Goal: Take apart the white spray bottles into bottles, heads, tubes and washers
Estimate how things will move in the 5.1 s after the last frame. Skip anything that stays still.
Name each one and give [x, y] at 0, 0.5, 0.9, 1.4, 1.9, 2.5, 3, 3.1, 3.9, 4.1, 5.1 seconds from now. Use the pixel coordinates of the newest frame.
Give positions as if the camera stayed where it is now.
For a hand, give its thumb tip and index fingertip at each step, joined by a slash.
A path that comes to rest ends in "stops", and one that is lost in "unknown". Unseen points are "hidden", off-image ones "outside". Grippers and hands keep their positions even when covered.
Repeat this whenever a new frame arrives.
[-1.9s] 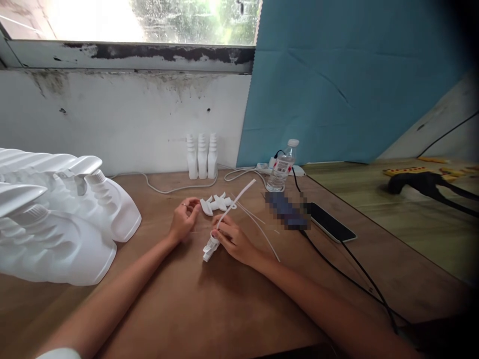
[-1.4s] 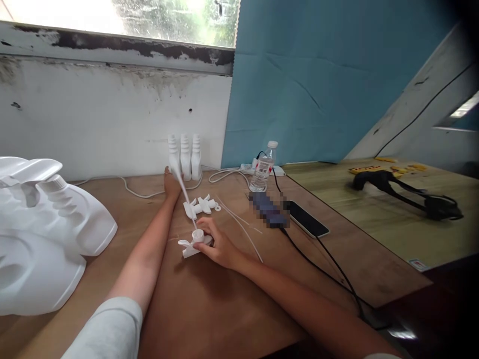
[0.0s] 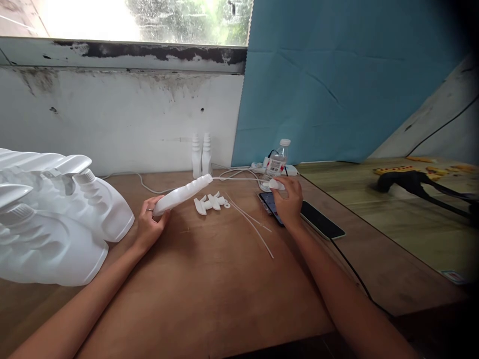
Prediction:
white trigger spray head with tube: [275, 185] [247, 197] [245, 194] [213, 161] [193, 173] [191, 176] [189, 177] [191, 178] [194, 181] [193, 181] [197, 186]
white plastic bottle: [180, 194] [201, 209] [198, 208] [203, 216] [199, 220] [194, 223] [191, 225] [193, 228] [196, 232] [195, 231] [202, 237]
left hand: [168, 210]/[165, 197] [179, 222]/[180, 206] [182, 223]/[182, 207] [190, 232]/[191, 219] [183, 188]/[189, 174] [188, 177]/[185, 181] [188, 179]/[183, 186] [188, 179]/[183, 187] [192, 183]/[186, 191] [191, 182]/[185, 191] [202, 246]/[201, 226]
right hand: [275, 187]/[273, 179] [251, 202]/[249, 190] [246, 199]/[246, 186] [208, 178]/[227, 150] [194, 191]/[207, 163] [189, 202]/[186, 192] [190, 195]/[186, 203] [187, 197]/[187, 204] [190, 203]/[189, 208] [196, 196]/[190, 210] [193, 221]/[181, 203]

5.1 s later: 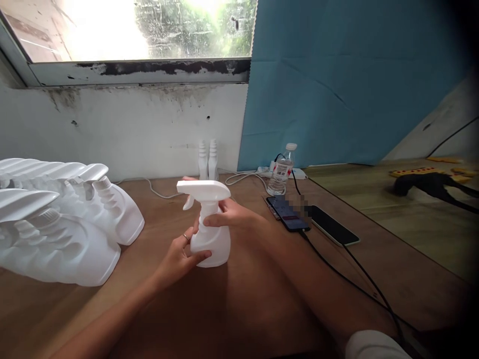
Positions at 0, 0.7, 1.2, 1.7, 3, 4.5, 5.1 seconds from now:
white trigger spray head with tube: [205, 190] [171, 184] [113, 173] [110, 171] stops
white plastic bottle: [211, 239] [185, 230] [141, 215] stops
white trigger spray head: hidden hidden [209, 210] [209, 210] [219, 232] stops
left hand: [211, 249]/[209, 229] [179, 247]/[171, 228] [153, 231]/[124, 217] [155, 235]/[135, 223] [222, 247]/[226, 226] [220, 243]/[222, 231] [219, 243]/[224, 229]
right hand: [203, 224]/[190, 207] [197, 227]/[192, 200] [226, 230]/[220, 224] [233, 222]/[227, 221] [223, 232]/[219, 227] [229, 223]/[223, 223] [233, 218]/[232, 213]

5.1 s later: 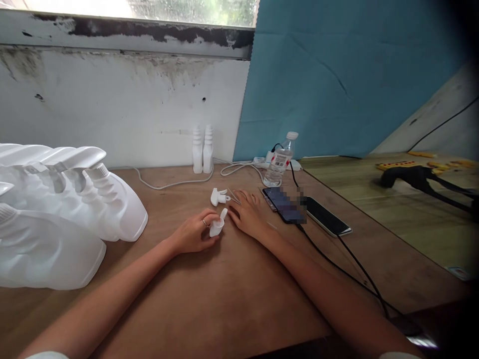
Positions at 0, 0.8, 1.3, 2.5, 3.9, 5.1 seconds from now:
white trigger spray head: [217, 225] [218, 225] [218, 225] [217, 229] [208, 213] [195, 211]
left hand: [216, 238]/[222, 223] [217, 239]/[222, 215] [220, 241]/[224, 223] [219, 239]/[223, 226] [210, 213]/[208, 206] [195, 199]/[193, 207]
right hand: [230, 211]/[229, 205] [230, 216]/[229, 215] [229, 217]/[227, 216] [223, 226]/[220, 227] [219, 218]/[217, 216] [238, 208]/[233, 211]

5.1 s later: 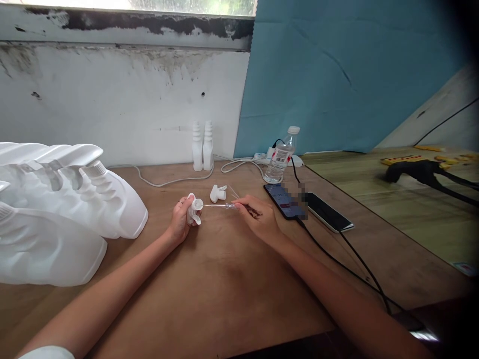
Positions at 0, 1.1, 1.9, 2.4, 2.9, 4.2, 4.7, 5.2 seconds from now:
small screwdriver: [228, 206] [229, 212] [228, 219] [231, 219] [225, 229] [226, 221] [220, 217] [232, 206]
right hand: [237, 205]/[232, 208] [224, 212]/[221, 210] [223, 215]/[216, 215] [226, 215]/[214, 217] [224, 229]/[211, 227] [226, 217]/[215, 217] [229, 211]/[218, 214] [235, 204]/[226, 203]

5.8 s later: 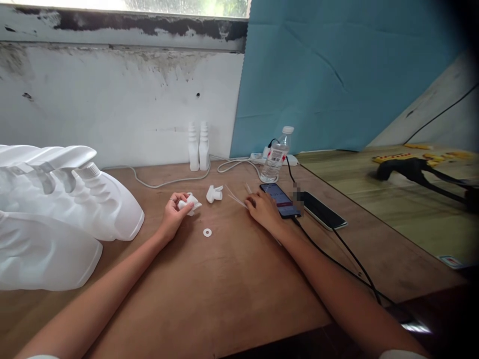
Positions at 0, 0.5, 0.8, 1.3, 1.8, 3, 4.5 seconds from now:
white trigger spray head: [190, 204] [193, 214] [196, 222] [208, 235] [209, 234] [204, 233] [208, 232]
thin translucent dip tube: [237, 198] [237, 198] [237, 198] [237, 198] [237, 198] [237, 198] [251, 190]
left hand: [192, 203]/[185, 203] [194, 221]/[188, 209] [199, 230]/[203, 217] [211, 241]/[214, 231] [209, 242]/[213, 235] [207, 239]/[203, 229] [211, 239]/[210, 231]
right hand: [247, 202]/[246, 201] [209, 236]/[205, 229] [209, 236]/[208, 232] [212, 236]/[203, 230] [214, 238]/[210, 237] [209, 238]/[200, 235] [250, 193]/[245, 191]

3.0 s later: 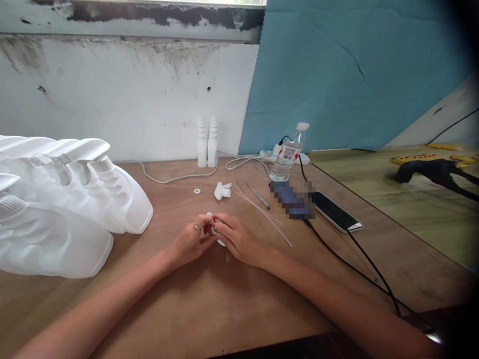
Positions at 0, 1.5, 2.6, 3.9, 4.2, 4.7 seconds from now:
white plastic bottle: [202, 144] [202, 144] [202, 144] [203, 141] [194, 138] [193, 162]
white trigger spray head: [215, 229] [218, 229] [219, 229] [294, 177] [300, 175] [304, 174]
thin translucent dip tube: [265, 213] [266, 188] [235, 200] [259, 138] [260, 141] [253, 155]
left hand: [217, 236]/[214, 226] [222, 236]/[220, 228] [223, 236]/[225, 224] [211, 157]/[199, 148] [198, 157]/[191, 147] [182, 177]/[180, 161]
right hand: [220, 235]/[210, 232] [266, 190]/[260, 189] [222, 220]/[222, 226] [288, 180]/[295, 172] [296, 177]/[301, 169] [300, 180]/[305, 168]

